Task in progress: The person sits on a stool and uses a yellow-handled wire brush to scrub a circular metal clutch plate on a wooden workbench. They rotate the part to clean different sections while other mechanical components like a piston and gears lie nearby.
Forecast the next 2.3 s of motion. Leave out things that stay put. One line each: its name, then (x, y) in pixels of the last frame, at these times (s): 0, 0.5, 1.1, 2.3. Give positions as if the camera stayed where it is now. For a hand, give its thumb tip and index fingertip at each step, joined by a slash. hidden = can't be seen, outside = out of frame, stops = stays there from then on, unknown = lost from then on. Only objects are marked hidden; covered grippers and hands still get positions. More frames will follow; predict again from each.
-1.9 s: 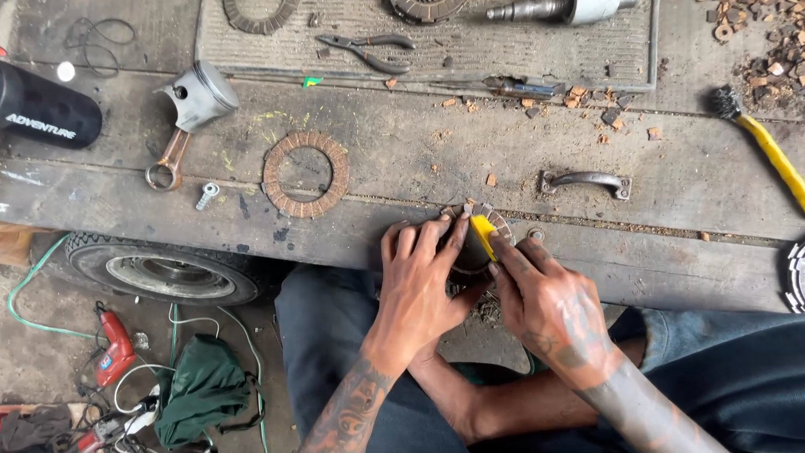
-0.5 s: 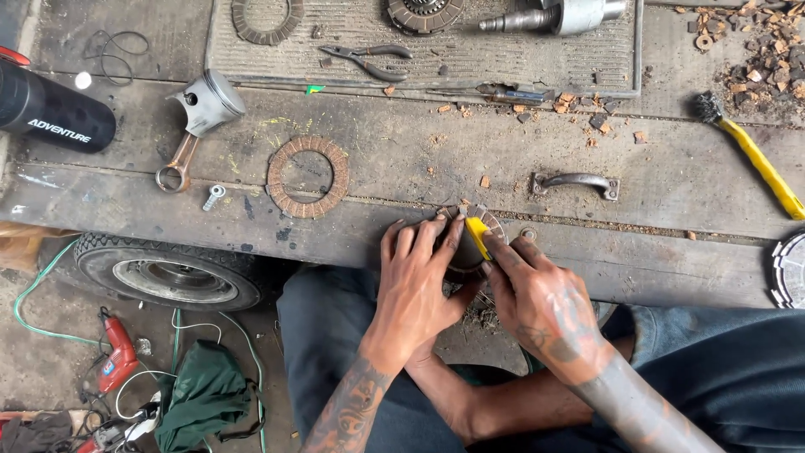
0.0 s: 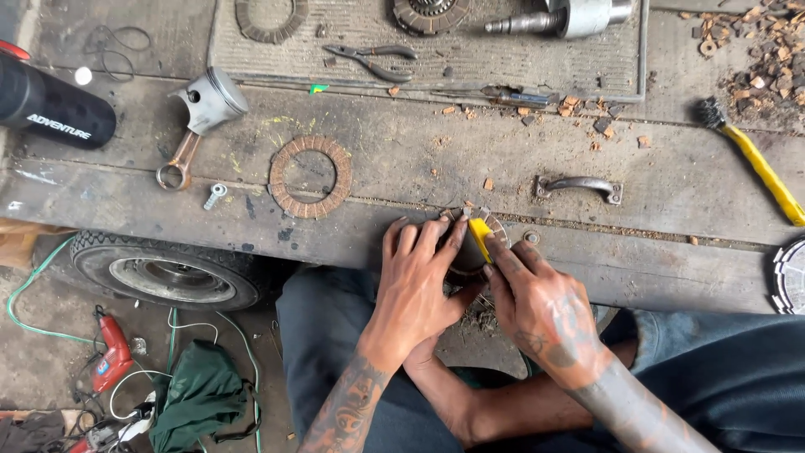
yellow utility knife: (483, 239) (562, 220) (496, 257) (510, 245)
left hand: (479, 289)/(465, 222) (476, 290)/(462, 249) (477, 291)/(447, 234) (485, 291)/(461, 229)
right hand: (489, 267)/(485, 243) (584, 235)/(562, 211) (506, 279)/(505, 251) (516, 265)/(518, 230)

